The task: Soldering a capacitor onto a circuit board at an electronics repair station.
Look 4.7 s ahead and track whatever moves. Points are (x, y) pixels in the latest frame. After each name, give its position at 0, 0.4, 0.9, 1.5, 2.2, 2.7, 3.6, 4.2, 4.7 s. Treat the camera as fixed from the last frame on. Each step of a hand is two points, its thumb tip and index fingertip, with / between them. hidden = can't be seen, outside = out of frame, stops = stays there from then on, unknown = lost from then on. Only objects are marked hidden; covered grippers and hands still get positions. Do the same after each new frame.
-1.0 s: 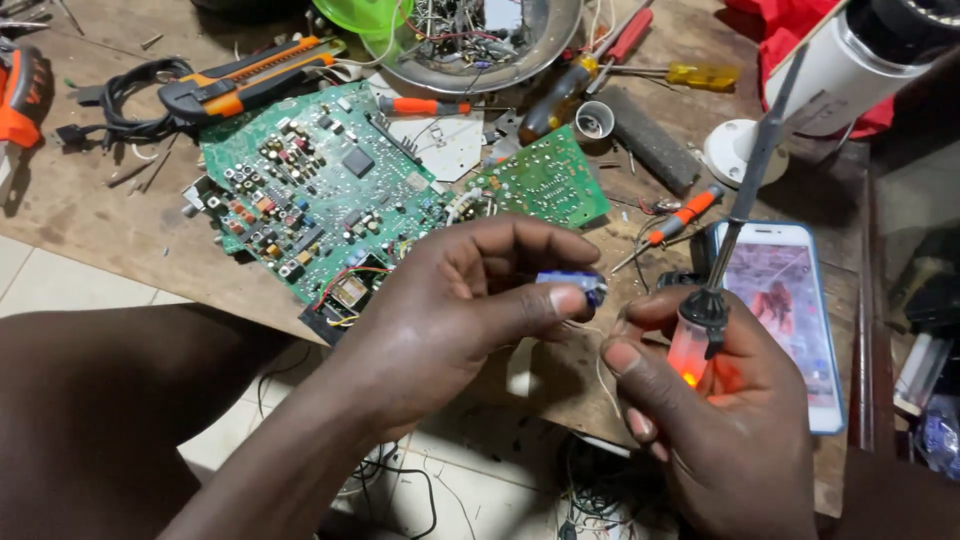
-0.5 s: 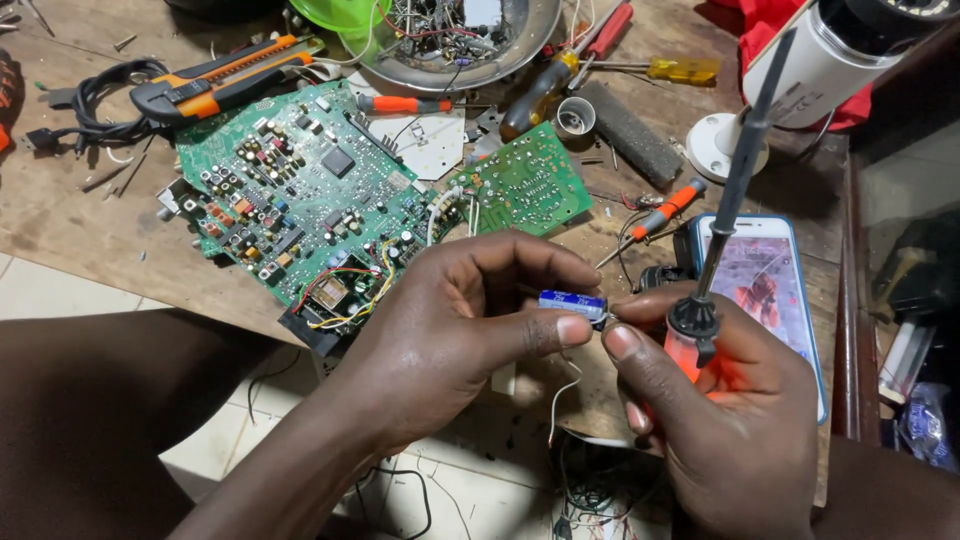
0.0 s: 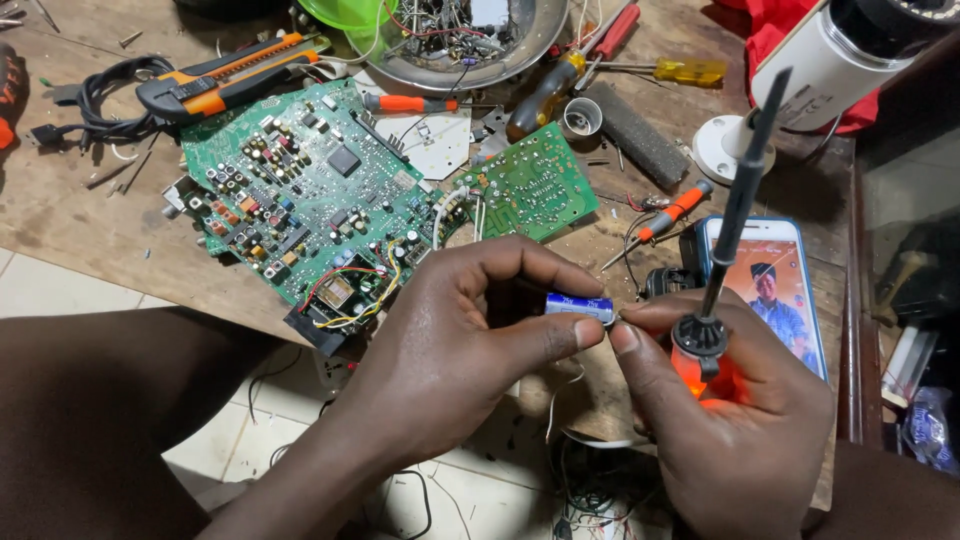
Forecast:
blue capacitor: (579, 307) (576, 303) (568, 272) (530, 242) (425, 169) (530, 246) (579, 272) (579, 275) (599, 287)
soldering iron with glowing orange handle: (703, 322) (704, 325) (704, 303) (657, 295) (627, 299) (663, 304) (670, 335) (775, 339) (759, 312)
short thin white wire: (578, 375) (579, 374) (532, 351) (508, 325) (512, 315) (515, 307) (568, 327) (611, 320) (604, 361)
left hand: (603, 328)/(599, 302) (599, 321)/(593, 299) (557, 276)/(556, 264) (516, 238)/(521, 242) (415, 167)/(409, 148) (514, 247)/(531, 229) (565, 278)/(569, 255) (567, 277)/(580, 252) (582, 286)/(608, 262)
right hand: (624, 327)/(634, 320) (623, 325)/(625, 314) (626, 332)/(628, 314) (595, 335)/(597, 313) (561, 346)/(580, 337) (576, 341)/(601, 333) (581, 346)/(585, 341) (661, 356)/(657, 332) (657, 331)/(651, 322)

